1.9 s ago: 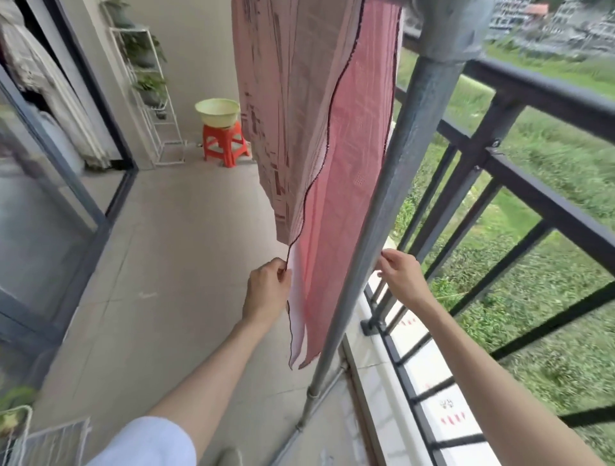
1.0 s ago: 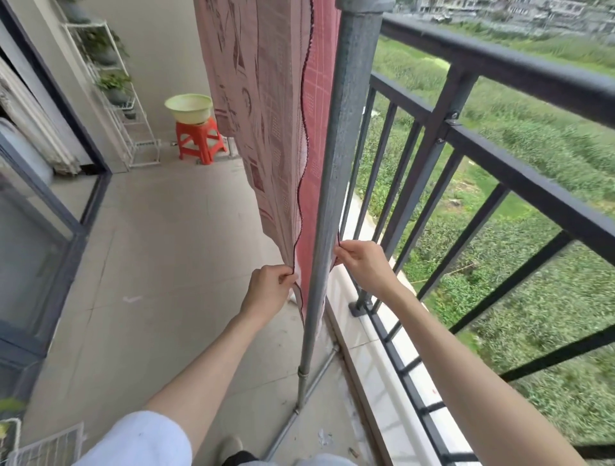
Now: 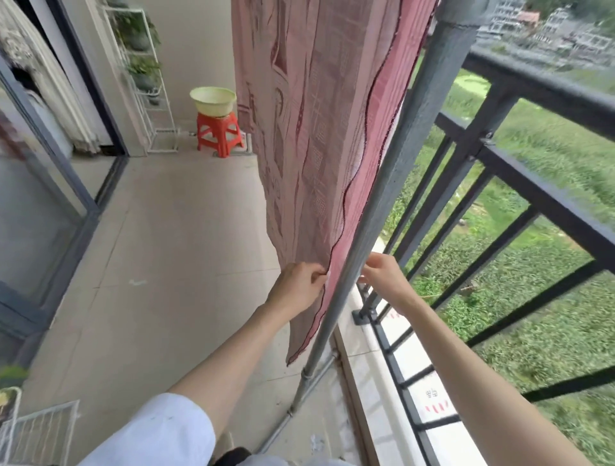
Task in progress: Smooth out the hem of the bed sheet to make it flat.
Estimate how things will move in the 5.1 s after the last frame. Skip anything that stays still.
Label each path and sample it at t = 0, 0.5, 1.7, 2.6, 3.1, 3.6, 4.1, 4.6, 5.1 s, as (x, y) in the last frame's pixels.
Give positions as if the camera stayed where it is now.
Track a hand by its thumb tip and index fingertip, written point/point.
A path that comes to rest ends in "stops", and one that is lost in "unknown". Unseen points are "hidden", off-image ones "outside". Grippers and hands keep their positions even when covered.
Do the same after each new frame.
pink patterned bed sheet: (317, 154) (327, 72) (356, 124) outside outside (355, 104) (367, 145) stops
left hand: (326, 274)/(326, 280) (373, 122)/(373, 92) outside (468, 15)/(484, 13) (493, 63)/(505, 20) (392, 207)/(407, 190) (199, 230)/(192, 199) (133, 178)/(134, 163) (117, 60)/(126, 52)
right hand: (353, 262)/(342, 268) (394, 130)/(378, 124) outside (525, 21)/(547, 10) (461, 94)/(468, 68) (377, 241)/(369, 231) (219, 229)/(224, 189) (165, 153)/(174, 128) (155, 54)/(163, 35)

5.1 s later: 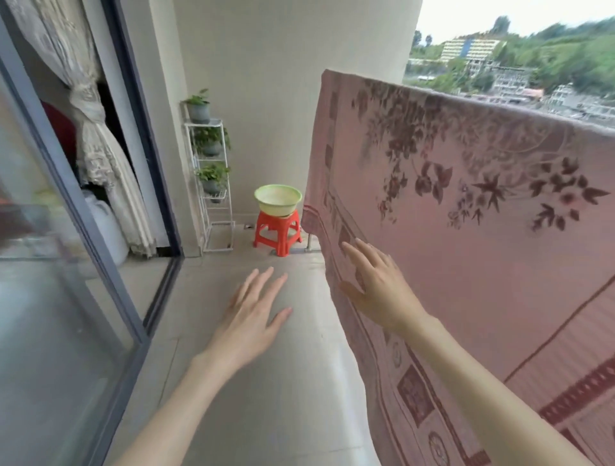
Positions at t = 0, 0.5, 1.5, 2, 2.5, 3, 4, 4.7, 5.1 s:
pink patterned bed sheet: (471, 250) (471, 250) (471, 250) (330, 105) (323, 98) (323, 96) (344, 113) (361, 125) (380, 137)
left hand: (288, 308)/(284, 267) (267, 155)/(266, 143) (290, 100)/(293, 96) (309, 77)/(314, 73) (326, 70)/(334, 73) (329, 74)/(336, 76) (353, 86)/(363, 83) (376, 86)/(387, 91) (399, 96)/(412, 95)
right hand: (338, 278)/(344, 240) (305, 142)/(311, 122) (306, 85)/(311, 75) (326, 72)/(330, 70) (326, 72)/(333, 71) (334, 68)/(340, 79) (363, 87)/(374, 88) (385, 97)/(398, 92) (413, 106)/(428, 102)

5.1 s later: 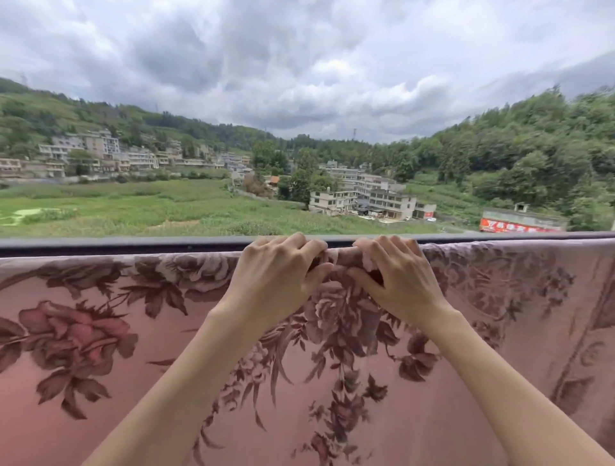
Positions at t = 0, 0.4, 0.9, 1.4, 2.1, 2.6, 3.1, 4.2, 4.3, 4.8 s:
pink patterned bed sheet: (327, 360) (384, 352) (449, 336) (492, 323) (538, 324) (525, 302) (558, 323) (470, 333) (468, 334) (465, 340)
left hand: (330, 262)/(319, 248) (416, 263)/(396, 242) (532, 250)/(500, 239) (603, 244)/(567, 241) outside outside outside outside outside outside
right hand: (350, 267)/(358, 248) (442, 263)/(439, 244) (538, 254)/(532, 240) (605, 242)/(583, 239) outside outside outside outside outside outside

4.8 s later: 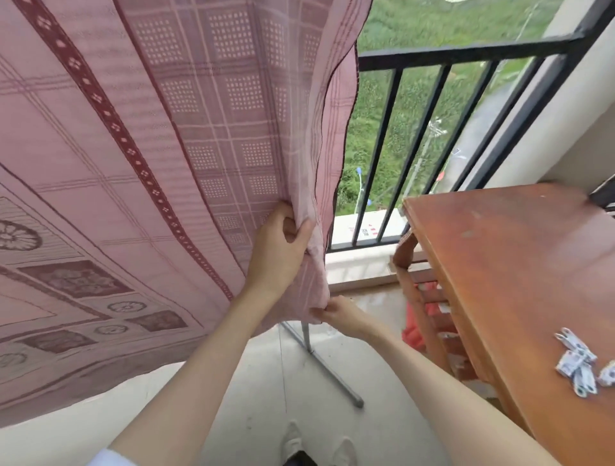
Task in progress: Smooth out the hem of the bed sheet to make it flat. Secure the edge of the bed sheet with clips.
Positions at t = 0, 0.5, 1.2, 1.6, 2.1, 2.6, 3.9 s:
pink patterned bed sheet: (168, 183) (192, 190) (263, 281) (263, 281) (263, 281) (263, 281) (30, 166)
pale grey plastic clip: (571, 362) (571, 362) (571, 362) (571, 362) (571, 362) (537, 348) (300, 116)
pale grey plastic clip: (584, 380) (584, 380) (584, 380) (584, 380) (586, 375) (567, 365) (323, 112)
left hand: (312, 216)/(306, 214) (318, 215)/(314, 216) (347, 288)/(348, 259) (474, 361)/(472, 335) (567, 375)/(558, 352) (526, 355)/(523, 350) (302, 211)/(283, 180)
right hand: (307, 314)/(318, 326) (343, 273)/(340, 287) (390, 308)/(403, 282) (560, 369)/(573, 355) (586, 382)/(586, 379) (565, 375)/(573, 375) (321, 111)/(299, 122)

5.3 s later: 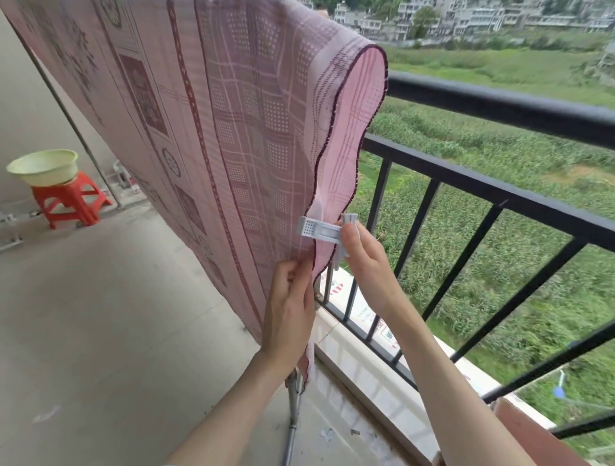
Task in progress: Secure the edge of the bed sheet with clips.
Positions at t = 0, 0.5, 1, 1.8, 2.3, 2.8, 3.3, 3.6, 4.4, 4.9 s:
pink patterned bed sheet: (221, 135) (219, 153) (218, 160) (215, 158) (220, 183) (197, 242) (199, 276) (198, 276) (200, 298) (200, 298)
pale grey plastic clip: (322, 231) (333, 239) (363, 270) (329, 251) (311, 248) (311, 248) hidden hidden hidden hidden
pale grey plastic clip: (348, 223) (360, 239) (395, 293) (363, 269) (334, 351) (324, 348) (317, 374) (310, 383) (322, 422) (313, 414)
left hand: (307, 277)/(311, 251) (342, 277)/(323, 248) (324, 276)/(321, 251) (323, 290)/(320, 261) (301, 346)/(295, 323) (287, 341)/(280, 344) (291, 373)/(291, 372) (304, 376)/(305, 368) (298, 372)/(300, 375) (296, 373)/(299, 373)
right hand: (339, 219)/(323, 241) (355, 228)/(339, 253) (376, 269)/(380, 277) (324, 254)/(341, 246) (314, 353)/(326, 327) (318, 347)/(316, 344) (309, 375)/(306, 367) (298, 379)/(295, 373) (327, 411)/(320, 416) (311, 414)/(305, 410)

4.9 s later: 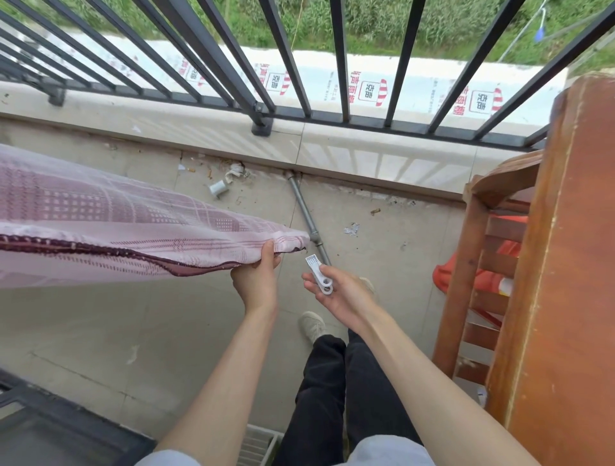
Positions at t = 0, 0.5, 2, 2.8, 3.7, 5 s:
pink patterned bed sheet: (115, 221) (117, 229) (236, 212) stops
pale grey plastic clip: (319, 274) (310, 271) (304, 319) hidden hidden hidden
left hand: (270, 244)/(272, 243) (271, 243)/(279, 249) outside/(531, 423) outside outside outside
right hand: (318, 268)/(309, 267) (313, 272)/(300, 286) outside outside outside outside

